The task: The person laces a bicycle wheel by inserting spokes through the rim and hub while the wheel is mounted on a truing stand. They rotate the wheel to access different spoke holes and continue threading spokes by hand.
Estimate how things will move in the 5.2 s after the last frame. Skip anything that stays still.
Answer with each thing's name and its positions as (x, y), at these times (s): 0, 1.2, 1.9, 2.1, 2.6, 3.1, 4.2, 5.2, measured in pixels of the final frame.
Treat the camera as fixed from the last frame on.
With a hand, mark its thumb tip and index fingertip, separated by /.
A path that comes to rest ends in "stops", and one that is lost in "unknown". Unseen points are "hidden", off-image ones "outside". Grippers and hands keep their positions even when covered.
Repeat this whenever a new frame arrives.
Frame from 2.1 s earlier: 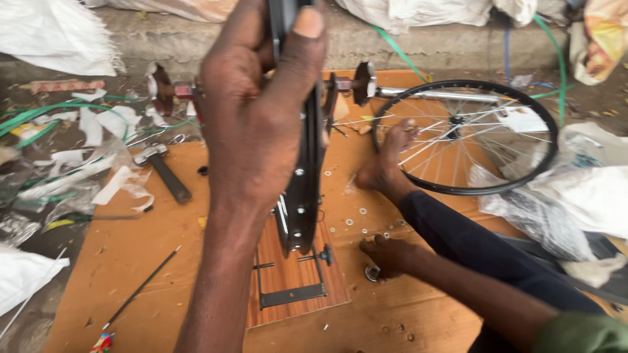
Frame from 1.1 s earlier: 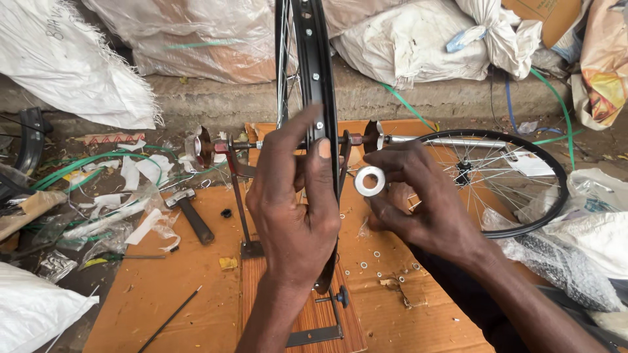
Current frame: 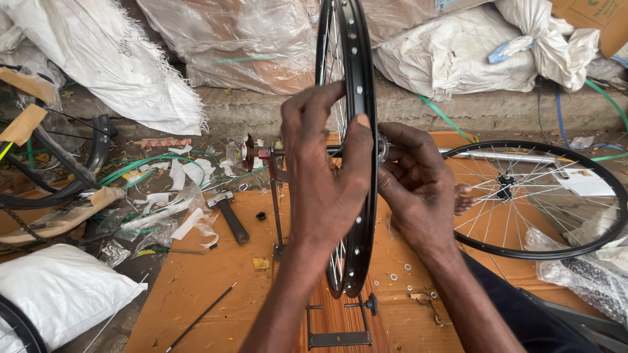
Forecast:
round silver spoke wrench: (381, 149) hidden hidden hidden hidden hidden (342, 141) (342, 149)
left hand: (360, 121)/(343, 90) (357, 114)/(360, 102) (357, 121)/(350, 88) (357, 120)/(350, 88) (360, 120)/(355, 90) (358, 126)/(352, 95) (353, 262)/(350, 273) (352, 266)/(348, 275)
right hand: (373, 168)/(383, 130) (360, 138)/(370, 136) (373, 159)/(357, 145) (359, 151)/(360, 130) (356, 138)/(350, 131) (351, 137)/(348, 129) (331, 151)/(325, 136) (332, 156)/(338, 140)

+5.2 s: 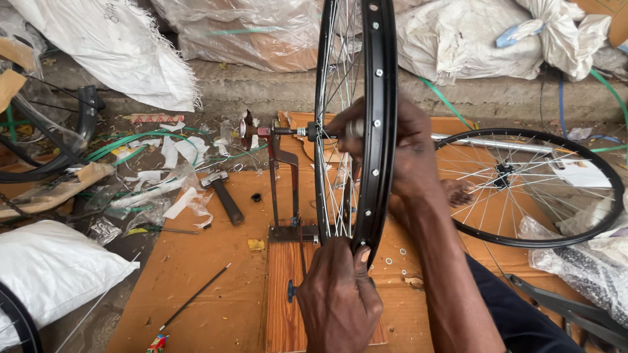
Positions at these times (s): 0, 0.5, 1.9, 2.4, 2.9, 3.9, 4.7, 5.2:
black-rimmed spoked bicycle wheel: (357, 131) (354, 132) (351, 150) (352, 153) (346, 147) (349, 138) stops
round silver spoke wrench: (355, 128) (352, 138) (363, 121) (358, 121) (352, 112) hidden (351, 88) (353, 91)
left hand: (357, 251)/(353, 259) (359, 252)/(354, 257) (363, 247)/(356, 254) (364, 243)/(356, 253) (360, 233)/(349, 239) (362, 233)/(354, 225) (353, 245)/(356, 239) (350, 248)/(355, 243)
right hand: (344, 135)/(351, 118) (358, 138)/(372, 120) (359, 132)/(368, 110) (394, 128)/(376, 118) (366, 125)/(377, 110) (360, 92)/(374, 93) (347, 100)/(362, 88) (358, 108)/(373, 112)

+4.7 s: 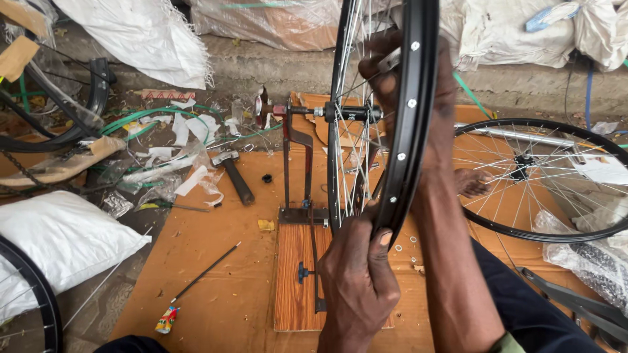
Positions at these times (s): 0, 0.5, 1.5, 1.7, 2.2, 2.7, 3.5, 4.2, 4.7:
round silver spoke wrench: (390, 61) (391, 64) hidden hidden (393, 94) (392, 91) (389, 81) (383, 76) (383, 90)
left hand: (377, 230)/(379, 225) (374, 234)/(377, 229) (383, 215)/(381, 214) (384, 213)/(383, 208) (389, 210)/(383, 202) (382, 230)/(378, 241) (378, 236)/(376, 249) (339, 121)/(356, 96) (351, 74)/(396, 99)
right hand: (383, 74)/(401, 62) (395, 84)/(412, 89) (387, 95)/(406, 85) (373, 81)/(415, 97) (393, 98)/(413, 98) (401, 85)/(387, 80) (364, 97)/(366, 90) (374, 83)/(414, 88) (386, 99)/(400, 74)

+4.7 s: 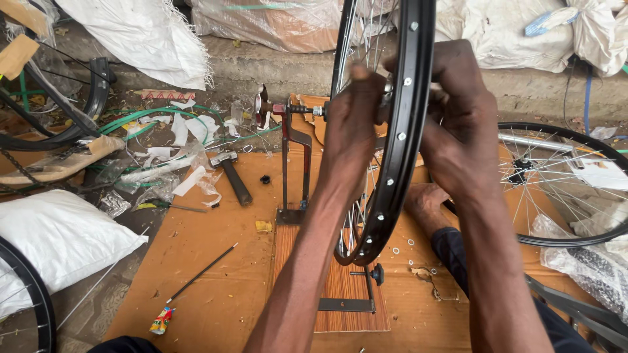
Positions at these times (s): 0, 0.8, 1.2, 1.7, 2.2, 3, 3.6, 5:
round silver spoke wrench: (388, 90) (397, 85) (393, 105) hidden hidden (395, 75) hidden (393, 104)
left hand: (356, 73)/(400, 99) (350, 80)/(392, 96) (376, 77)/(406, 109) (391, 201)/(380, 169) (395, 174)/(381, 135) (391, 202)/(380, 161) (392, 203)/(381, 161) (402, 183)/(378, 133)
right hand: (390, 99)/(405, 74) (372, 93)/(409, 75) (397, 116)/(410, 119) (417, 116)/(411, 92) (412, 86)/(425, 101) (408, 61)/(389, 48) (395, 66)/(411, 75) (423, 91)/(400, 91)

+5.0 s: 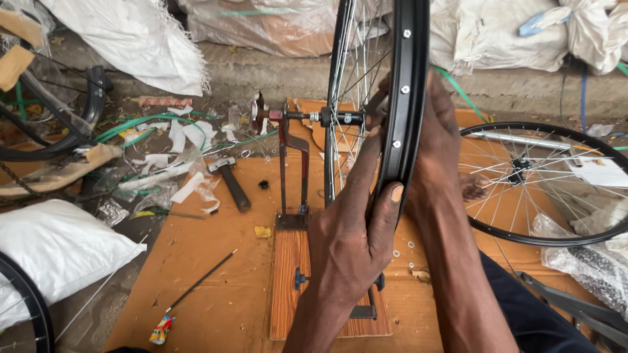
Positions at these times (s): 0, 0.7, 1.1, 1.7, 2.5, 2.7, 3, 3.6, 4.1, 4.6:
round silver spoke wrench: (381, 104) (373, 97) (368, 93) (377, 99) (377, 107) (377, 97) hidden hidden hidden hidden
left hand: (391, 183)/(366, 133) (386, 187)/(351, 136) (371, 196)/(361, 150) (361, 103)/(380, 112) (352, 88)/(390, 101) (348, 94)/(376, 115) (373, 74)/(396, 114) (380, 200)/(368, 167) (384, 174)/(367, 133) (396, 148)/(356, 100)
right hand: (410, 90)/(388, 91) (393, 105)/(400, 83) (392, 90)/(387, 78) (397, 110)/(394, 89) (366, 113)/(387, 94) (364, 105)/(398, 99) (385, 125)/(400, 118) (417, 89)/(388, 90) (383, 105)/(409, 96) (386, 92)/(383, 73)

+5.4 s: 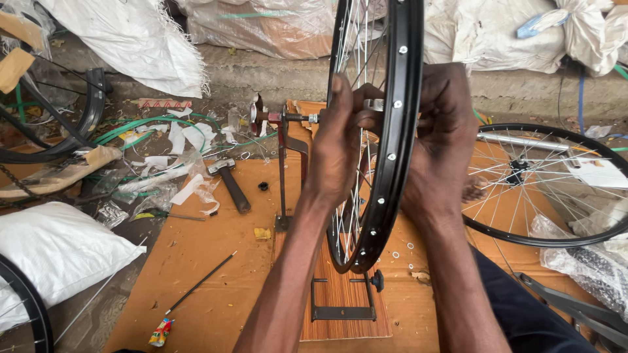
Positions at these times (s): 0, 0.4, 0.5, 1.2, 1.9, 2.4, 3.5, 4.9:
round silver spoke wrench: (376, 104) (378, 111) (378, 112) (380, 95) (382, 111) (383, 122) (433, 92) (377, 127)
left hand: (346, 90)/(382, 105) (357, 82)/(396, 92) (331, 90)/(383, 96) (347, 211)/(355, 224) (359, 219)/(340, 197) (360, 224)/(335, 198) (366, 212)/(342, 201) (362, 206)/(340, 193)
right hand: (367, 105)/(399, 95) (375, 123)/(376, 84) (369, 110)/(390, 95) (377, 97)/(398, 103) (388, 108)/(398, 81) (384, 105)/(393, 104) (402, 111)/(418, 103) (375, 127)/(401, 135)

